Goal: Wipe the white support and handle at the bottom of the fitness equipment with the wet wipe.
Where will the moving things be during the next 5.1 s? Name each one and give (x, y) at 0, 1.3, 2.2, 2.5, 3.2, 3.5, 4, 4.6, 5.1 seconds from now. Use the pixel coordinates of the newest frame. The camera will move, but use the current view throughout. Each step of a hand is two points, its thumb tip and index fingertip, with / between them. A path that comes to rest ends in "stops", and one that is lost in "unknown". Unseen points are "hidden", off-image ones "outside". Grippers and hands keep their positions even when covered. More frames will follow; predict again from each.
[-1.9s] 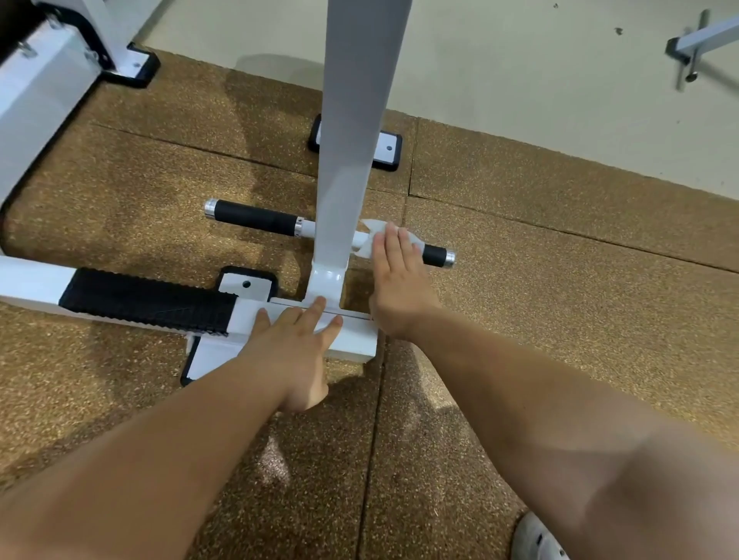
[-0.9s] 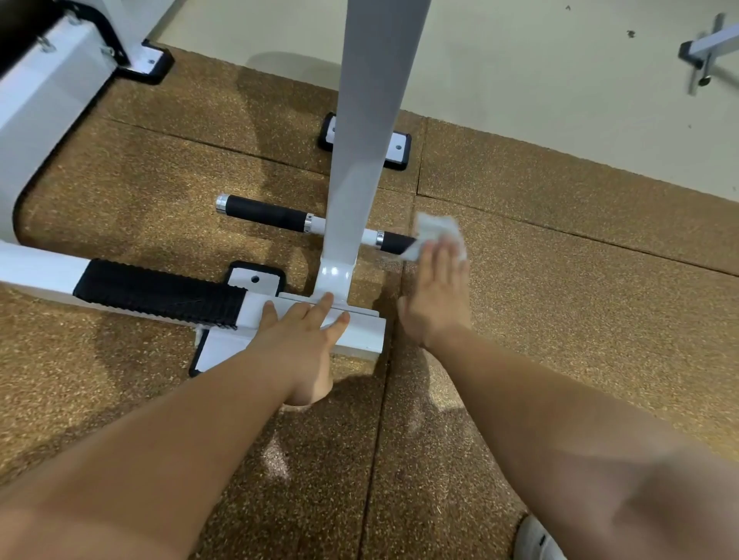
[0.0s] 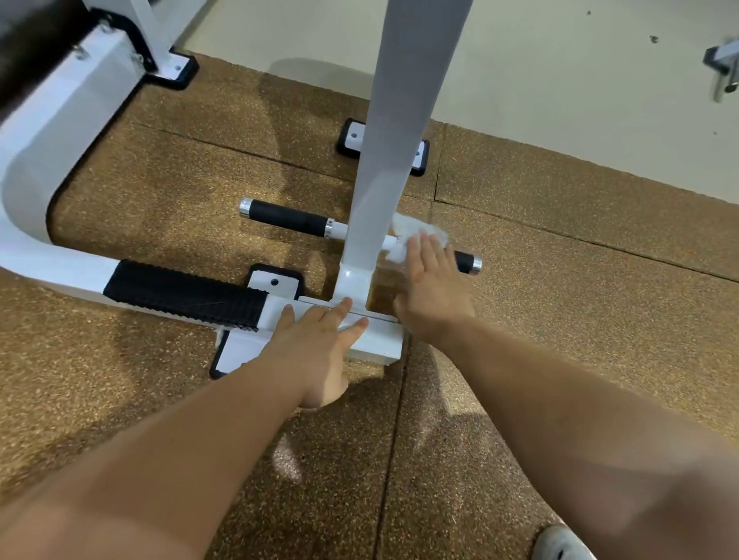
white wet wipe: (413, 234) (307, 213) (286, 208) (292, 242) (347, 308) (370, 308) (361, 298) (314, 303) (331, 302)
left hand: (347, 370)/(368, 311) (231, 356)/(231, 276) (230, 359)/(230, 276) (232, 354)/(230, 277) (279, 386)/(279, 310) (278, 381)/(278, 311) (277, 389)/(279, 312) (274, 389)/(280, 313) (270, 378)/(278, 311)
right hand: (401, 288)/(418, 233) (285, 271)/(309, 216) (289, 253)/(293, 192) (293, 294)/(302, 248) (330, 374)/(350, 306) (324, 378)/(356, 305) (313, 370)/(342, 286) (308, 403)/(296, 311) (310, 390)/(317, 303)

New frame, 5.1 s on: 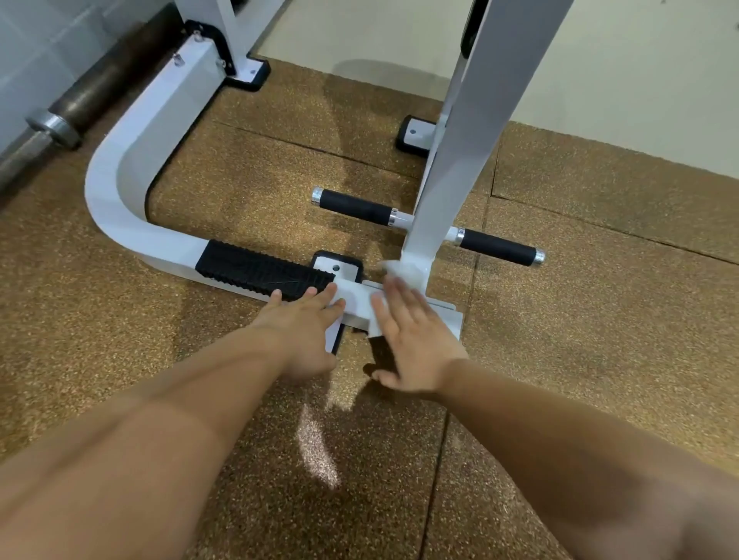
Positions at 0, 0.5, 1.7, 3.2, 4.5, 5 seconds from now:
white wet wipe: (393, 286) (365, 279) (431, 280) (230, 240) (167, 216) (154, 211)
left hand: (336, 353)/(343, 292) (308, 366)/(315, 300) (329, 361)/(333, 287) (267, 315)/(239, 247) (185, 291)/(174, 229) (179, 293)/(161, 226)
right hand: (370, 368)/(380, 287) (345, 370)/(345, 289) (388, 348)/(409, 274) (274, 289)/(290, 251) (203, 232)/(238, 248) (203, 232)/(235, 252)

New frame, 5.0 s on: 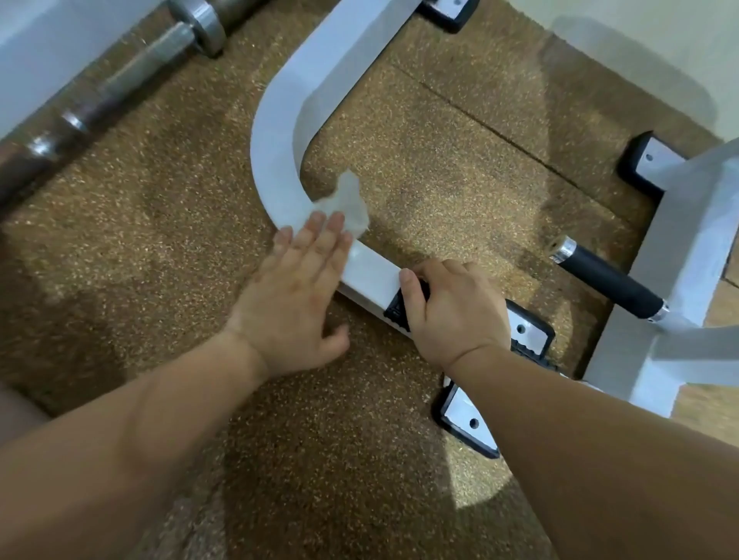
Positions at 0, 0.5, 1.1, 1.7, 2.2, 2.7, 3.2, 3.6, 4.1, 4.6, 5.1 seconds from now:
white wet wipe: (342, 208) (336, 193) (310, 153) (305, 31) (327, 17) outside outside outside outside outside outside
left hand: (345, 326)/(346, 231) (370, 296)/(341, 219) (350, 238)/(314, 169) (358, 112)/(307, 54) (374, 113)/(328, 47) (390, 93)/(354, 19) (389, 100)/(356, 18) (428, 57)/outside outside (442, 13)/outside (426, 26)/outside
right hand: (408, 265)/(414, 282) (407, 264)/(416, 282) (354, 220)/(407, 168) (340, 244)/(404, 169) (341, 242)/(404, 168) (340, 241)/(405, 168) (351, 171)/(418, 100) (356, 182)/(418, 103) stops

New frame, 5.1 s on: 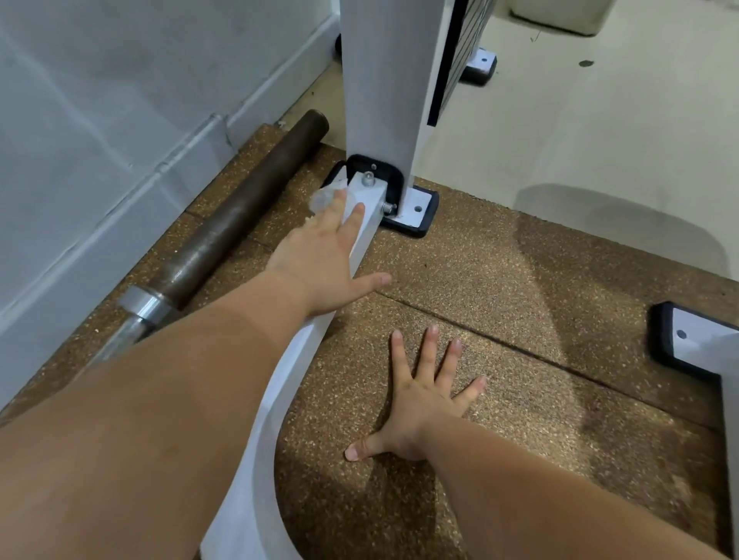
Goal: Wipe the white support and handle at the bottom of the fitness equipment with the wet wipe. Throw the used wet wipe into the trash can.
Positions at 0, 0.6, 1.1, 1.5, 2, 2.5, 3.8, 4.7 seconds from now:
white wet wipe: (330, 196) (266, 328) (205, 549) outside outside hidden hidden hidden
left hand: (391, 275)/(359, 200) (366, 423)/(300, 325) outside/(243, 526) outside outside unknown
right hand: (347, 462)/(402, 332) (343, 461)/(397, 334) (347, 460)/(399, 347) outside outside unknown

